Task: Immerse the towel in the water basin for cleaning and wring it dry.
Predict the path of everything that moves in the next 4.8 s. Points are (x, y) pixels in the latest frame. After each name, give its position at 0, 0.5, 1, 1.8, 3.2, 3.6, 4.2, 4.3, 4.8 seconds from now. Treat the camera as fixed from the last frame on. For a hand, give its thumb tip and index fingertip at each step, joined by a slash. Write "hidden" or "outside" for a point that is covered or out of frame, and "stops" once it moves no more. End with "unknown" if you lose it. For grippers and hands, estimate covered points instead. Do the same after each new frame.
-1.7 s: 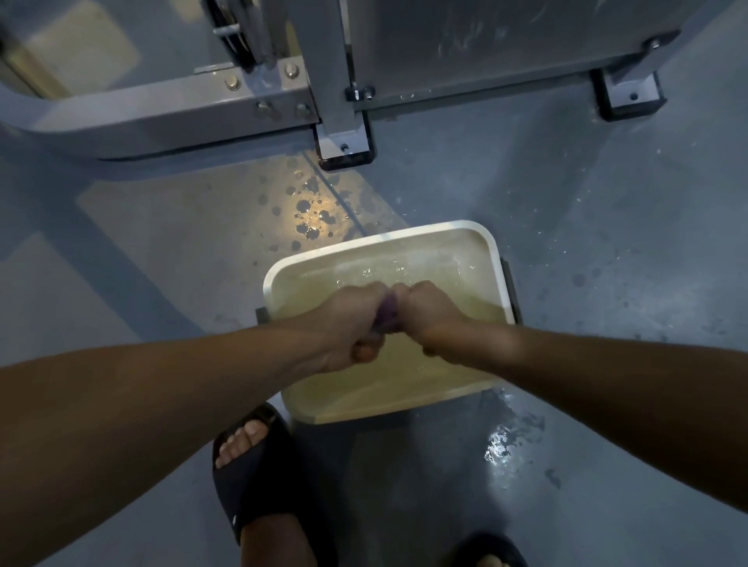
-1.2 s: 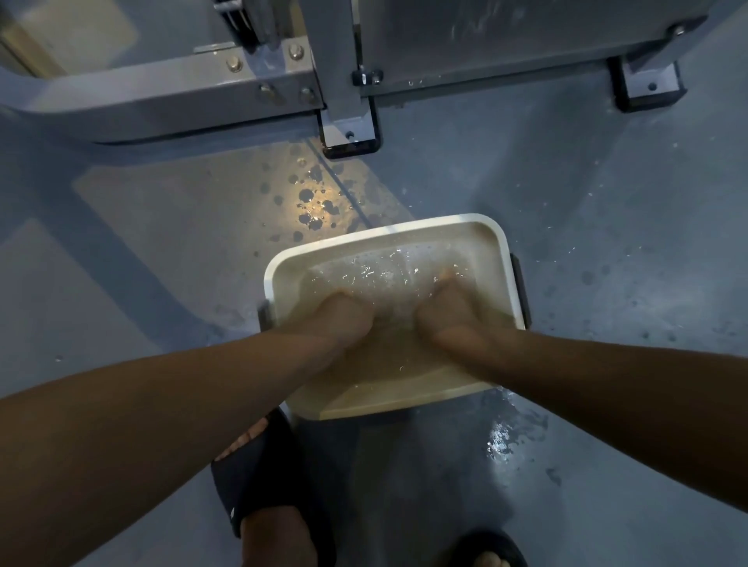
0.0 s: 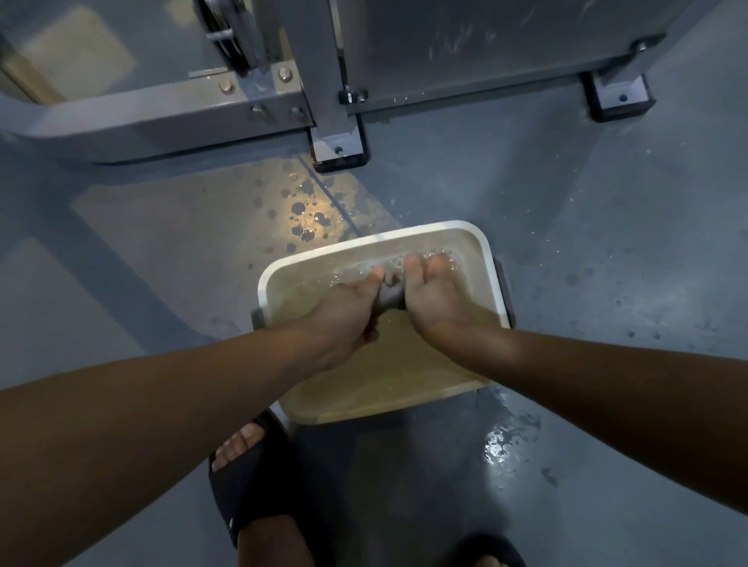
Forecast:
small purple and grey towel: (390, 292) (366, 320) (387, 302) (373, 314) (379, 315) (384, 299) (365, 315) (376, 311) (371, 330)
left hand: (378, 269)/(390, 293) (353, 283)/(381, 304) (396, 274)/(405, 293) (372, 310)/(379, 313) (350, 304)/(349, 297) (374, 309)/(382, 309) (371, 331)/(370, 316) (373, 329)/(396, 307) (394, 335)/(402, 342)
right hand: (412, 252)/(412, 272) (369, 298)/(364, 327) (396, 257)/(383, 293) (377, 303)/(382, 296) (407, 274)/(418, 284) (407, 276)/(385, 294) (396, 297)/(387, 289) (381, 301)/(381, 296) (388, 333)/(353, 271)

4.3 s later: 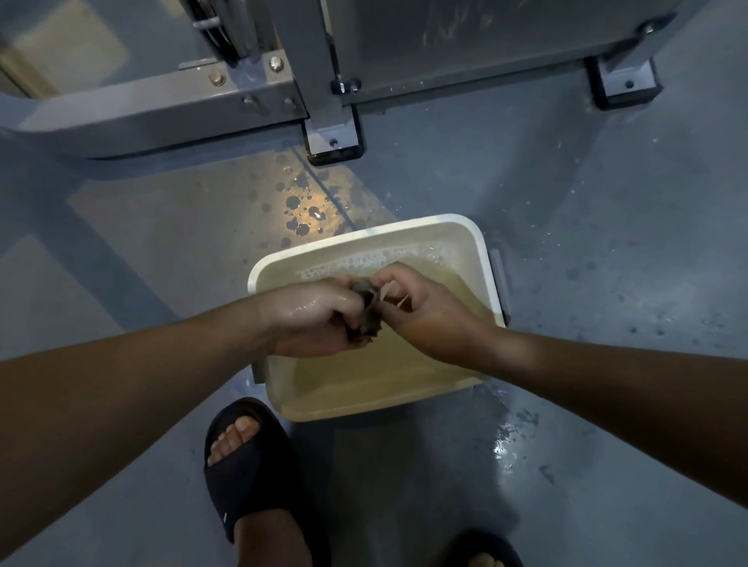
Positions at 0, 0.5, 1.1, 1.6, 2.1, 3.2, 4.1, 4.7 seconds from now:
small purple and grey towel: (366, 307) (362, 326) (389, 312) (371, 294) (365, 290) (376, 300) (369, 299) (364, 299)
left hand: (362, 326)/(387, 303) (385, 331)/(393, 339) (384, 331)/(374, 329) (359, 302)/(356, 308) (365, 314)/(354, 313) (387, 343)/(366, 332) (367, 316)/(363, 319) (370, 317)/(345, 305)
right hand: (372, 297)/(371, 292) (379, 330)/(342, 267) (400, 307)/(405, 307) (373, 317)/(367, 296) (395, 298)/(376, 284) (390, 311)/(383, 284) (394, 330)/(394, 337) (405, 330)/(414, 288)

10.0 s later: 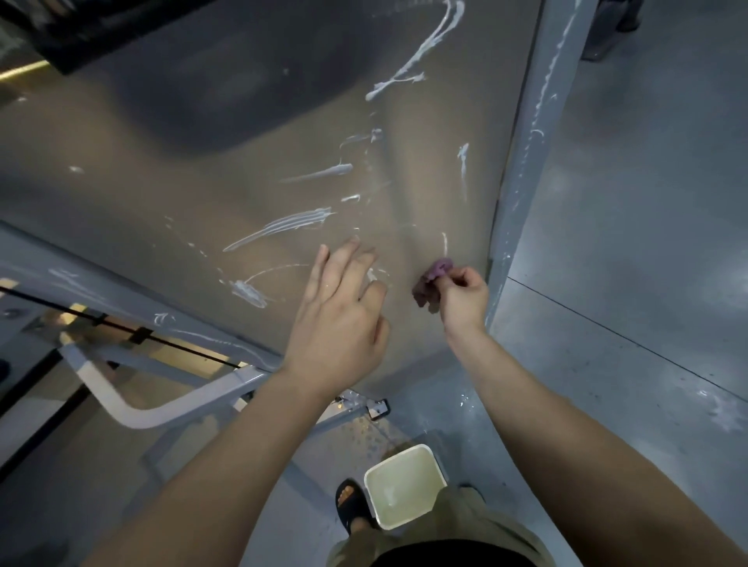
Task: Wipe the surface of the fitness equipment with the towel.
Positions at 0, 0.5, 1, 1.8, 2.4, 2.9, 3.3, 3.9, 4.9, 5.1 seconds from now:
small purple and grey towel: (431, 283) (446, 276) (434, 232) (433, 238) (457, 181) (447, 167) (438, 158) (448, 203) (447, 221) (451, 112)
left hand: (366, 314)/(372, 292) (361, 287)/(373, 260) (313, 236)/(327, 146) (292, 145)/outside (299, 144)/outside (308, 149)/outside (307, 148)/outside (313, 146)/outside (317, 148)/outside (318, 150)/outside
right hand: (437, 286)/(445, 281) (459, 266)/(452, 270) (447, 219)/(439, 223) (441, 239)/(437, 233) (469, 180)/(470, 175) (468, 161)/(458, 156) (460, 156)/(450, 152) (473, 180)/(475, 182) (475, 200)/(474, 201) (486, 69)/(482, 80)

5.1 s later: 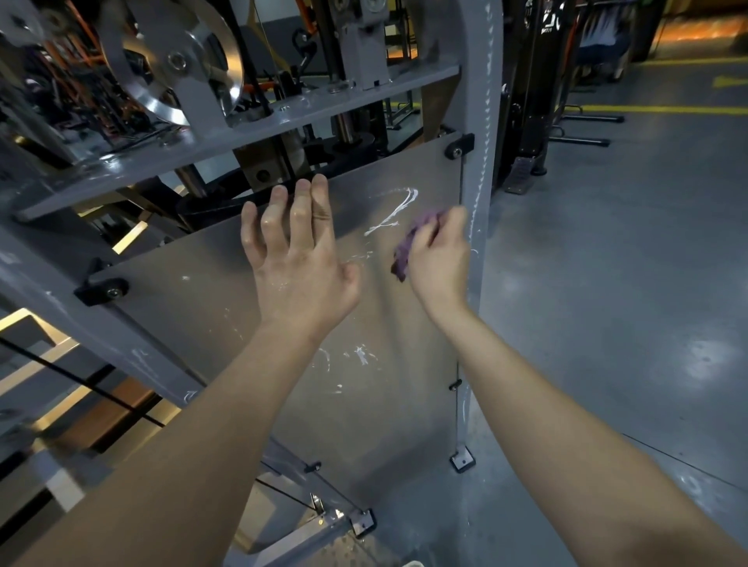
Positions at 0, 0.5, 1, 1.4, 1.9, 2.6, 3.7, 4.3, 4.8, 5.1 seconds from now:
small purple and grey towel: (415, 242) (418, 259) (403, 334) (401, 308) (398, 288) (405, 340) (382, 346) (423, 397) (431, 387) (439, 376)
left hand: (335, 265)/(307, 178) (335, 264)/(305, 179) (337, 265)/(307, 179) (336, 266)/(303, 180) (329, 268)/(304, 183) (400, 330)/(387, 338) (376, 307)/(365, 319) (405, 396)/(399, 373) (414, 386)/(414, 365) (371, 405)/(396, 384)
right hand: (433, 220)/(431, 226) (432, 244)/(431, 248) (418, 325)/(413, 324) (414, 292)/(404, 299) (411, 274)/(405, 278) (414, 317)/(412, 326) (393, 371)/(399, 363) (429, 355)/(440, 368) (451, 355)/(467, 370) (488, 315)/(491, 343)

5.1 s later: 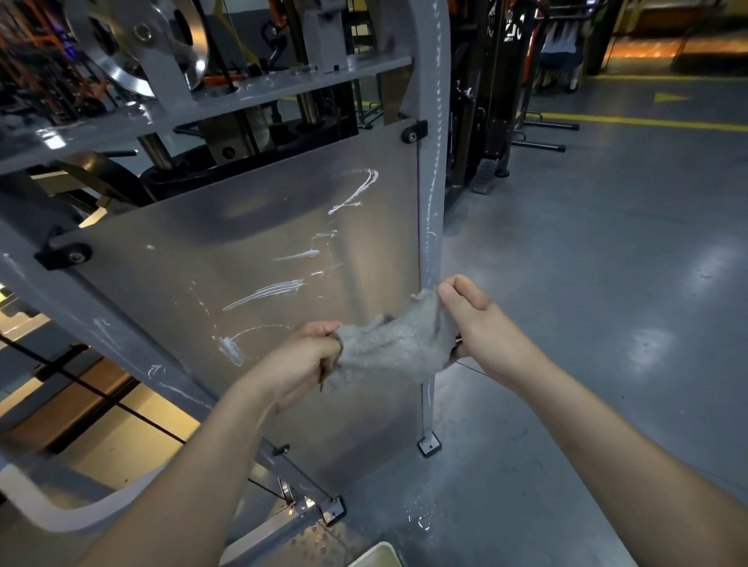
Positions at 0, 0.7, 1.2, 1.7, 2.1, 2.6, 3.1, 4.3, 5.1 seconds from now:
small purple and grey towel: (395, 339) (445, 355) (388, 368) (376, 369) (378, 372) (373, 346) (387, 331) (397, 280) (374, 200)
left hand: (332, 368)/(357, 350) (401, 369)/(409, 365) (363, 331)/(369, 333) (330, 325)/(323, 317) (334, 338)/(354, 334) (340, 346)/(345, 316) (352, 327)/(348, 331) (337, 266)/(336, 273) (235, 210)/(224, 163)
right hand: (438, 282)/(441, 308) (444, 330)/(441, 312) (420, 340)/(421, 307) (411, 355)/(404, 325) (419, 369)/(412, 316) (413, 347)/(409, 315) (436, 329)/(436, 330) (399, 267)/(401, 261) (376, 206)/(371, 202)

